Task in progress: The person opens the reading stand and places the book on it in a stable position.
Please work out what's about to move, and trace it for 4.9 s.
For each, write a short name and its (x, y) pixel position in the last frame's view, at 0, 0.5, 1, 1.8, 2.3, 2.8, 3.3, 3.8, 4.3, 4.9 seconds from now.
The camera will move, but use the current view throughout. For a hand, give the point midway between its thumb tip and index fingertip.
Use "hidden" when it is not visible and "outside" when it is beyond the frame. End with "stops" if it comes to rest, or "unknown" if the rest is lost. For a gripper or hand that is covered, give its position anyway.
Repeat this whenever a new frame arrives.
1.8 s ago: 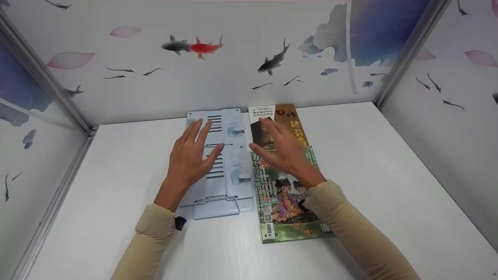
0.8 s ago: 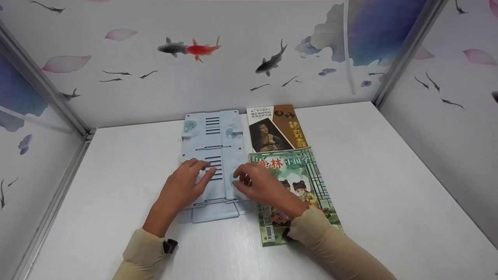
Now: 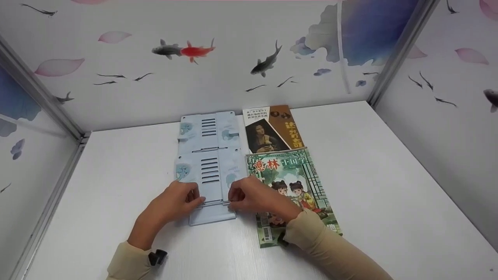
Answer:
left hand: (207, 200) (201, 214) (200, 217) (199, 216) (200, 220) (203, 221) (213, 211) (200, 183) (185, 171) (188, 173)
right hand: (234, 206) (234, 210) (234, 211) (234, 210) (237, 216) (237, 216) (236, 217) (238, 193) (247, 172) (245, 172)

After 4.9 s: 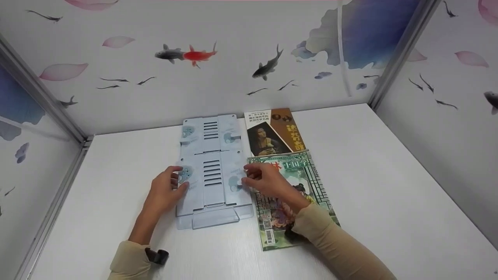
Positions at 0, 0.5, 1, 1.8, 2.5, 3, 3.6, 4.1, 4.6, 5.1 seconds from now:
light blue folding reading stand: (213, 184) (213, 176) (213, 170) (212, 174) (212, 175) (215, 176) (212, 181) stops
left hand: (190, 176) (185, 168) (178, 161) (180, 166) (176, 161) (180, 156) (183, 148) (193, 137) (213, 131) (212, 128)
right hand: (247, 175) (251, 165) (252, 159) (252, 164) (255, 167) (258, 179) (248, 203) (237, 209) (228, 214) (222, 214)

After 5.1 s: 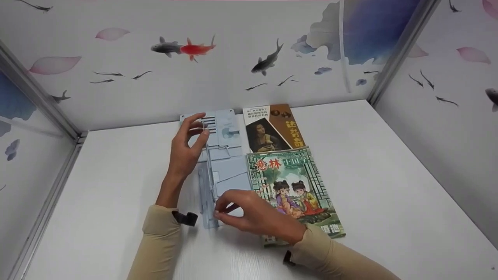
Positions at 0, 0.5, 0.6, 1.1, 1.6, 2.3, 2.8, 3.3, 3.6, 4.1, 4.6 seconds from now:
light blue folding reading stand: (214, 180) (215, 182) (215, 182) (215, 182) (215, 181) (224, 179) (233, 177) (233, 178) (232, 178) stops
left hand: (211, 125) (214, 126) (214, 126) (215, 126) (216, 127) (234, 129) (249, 131) (250, 131) (248, 131) (236, 139) (224, 150)
right hand: (222, 213) (240, 194) (242, 195) (243, 195) (248, 191) (249, 191) (250, 188) (250, 188) (249, 190) (241, 206) (231, 200)

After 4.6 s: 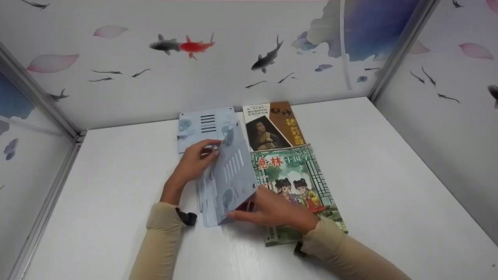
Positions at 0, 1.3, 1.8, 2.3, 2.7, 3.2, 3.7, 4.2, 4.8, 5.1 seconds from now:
light blue folding reading stand: (230, 176) (226, 177) (220, 171) stops
green illustrated magazine: (294, 192) (294, 192) (294, 192) (294, 192) (294, 192) (294, 192) (294, 192) (299, 196) (300, 195) (307, 194)
left hand: (224, 148) (203, 173) (199, 175) (199, 175) (198, 168) (202, 148) (259, 190) (274, 192) (281, 189) (275, 191)
right hand: (231, 199) (264, 195) (259, 176) (259, 166) (260, 167) (273, 158) (298, 162) (317, 173) (317, 180) (325, 173)

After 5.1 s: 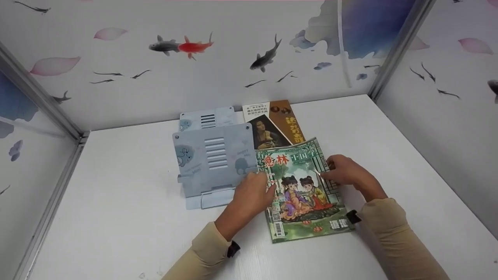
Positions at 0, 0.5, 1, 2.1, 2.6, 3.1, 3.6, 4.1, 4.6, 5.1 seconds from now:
green illustrated magazine: (303, 190) (308, 186) (314, 184) (291, 138) (274, 129) (280, 114) (278, 103) (277, 108) stops
left hand: (275, 189) (281, 180) (282, 179) (259, 146) (237, 135) stops
right hand: (325, 171) (331, 163) (336, 160) (329, 131) (316, 130) (317, 137) stops

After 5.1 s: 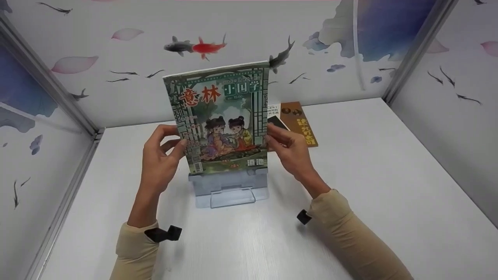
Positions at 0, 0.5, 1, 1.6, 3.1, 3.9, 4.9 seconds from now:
light blue folding reading stand: (230, 184) (230, 184) (230, 184) (230, 184) (232, 183) (227, 184) (199, 188)
green illustrated magazine: (223, 121) (222, 121) (222, 125) (223, 124) (227, 131) (221, 131) (187, 134)
left hand: (189, 136) (190, 136) (190, 136) (189, 137) (190, 142) (186, 140) (142, 128)
right hand: (269, 133) (269, 133) (269, 133) (268, 129) (267, 129) (263, 131) (234, 133)

